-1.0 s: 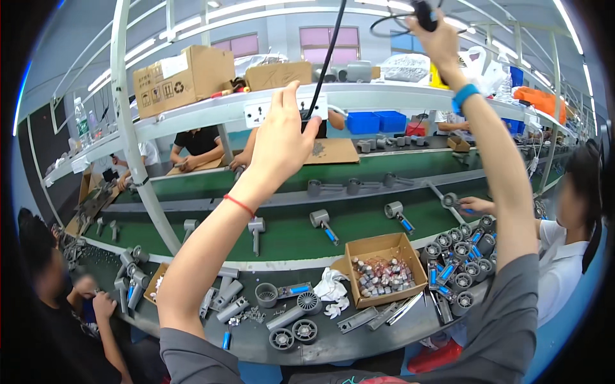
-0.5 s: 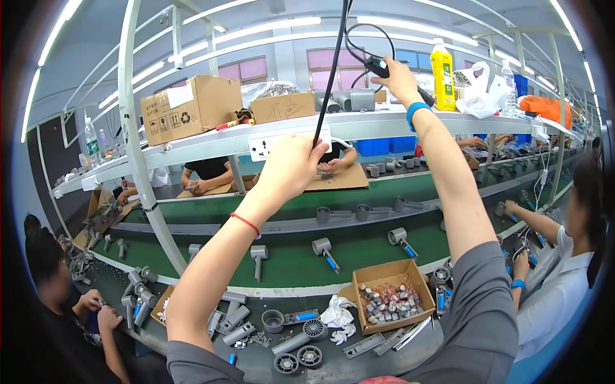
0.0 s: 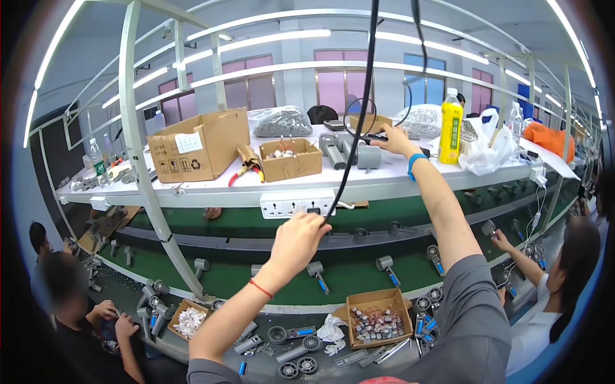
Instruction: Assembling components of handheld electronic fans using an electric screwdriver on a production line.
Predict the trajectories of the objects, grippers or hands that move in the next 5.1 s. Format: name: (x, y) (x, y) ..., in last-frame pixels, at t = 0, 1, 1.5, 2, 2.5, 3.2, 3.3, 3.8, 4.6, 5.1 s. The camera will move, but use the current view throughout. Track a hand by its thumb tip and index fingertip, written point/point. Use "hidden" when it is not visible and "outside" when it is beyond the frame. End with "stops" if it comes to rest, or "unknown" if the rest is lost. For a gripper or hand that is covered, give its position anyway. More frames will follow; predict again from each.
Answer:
black electric screwdriver: (378, 139) hidden hidden hidden hidden hidden hidden hidden hidden (380, 156)
left hand: (328, 230)/(322, 227) outside unknown
right hand: (372, 144)/(381, 131) outside outside unknown

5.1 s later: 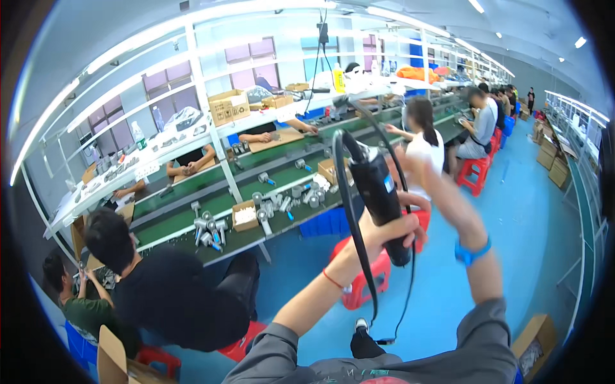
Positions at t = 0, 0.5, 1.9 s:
black electric screwdriver: (381, 202) (326, 60) (279, 37)
left hand: (413, 222)/(421, 204) (339, 58)/(345, 58) (280, 29)/(285, 25)
right hand: (422, 166)/(382, 169) (372, 64)/(355, 68) outside

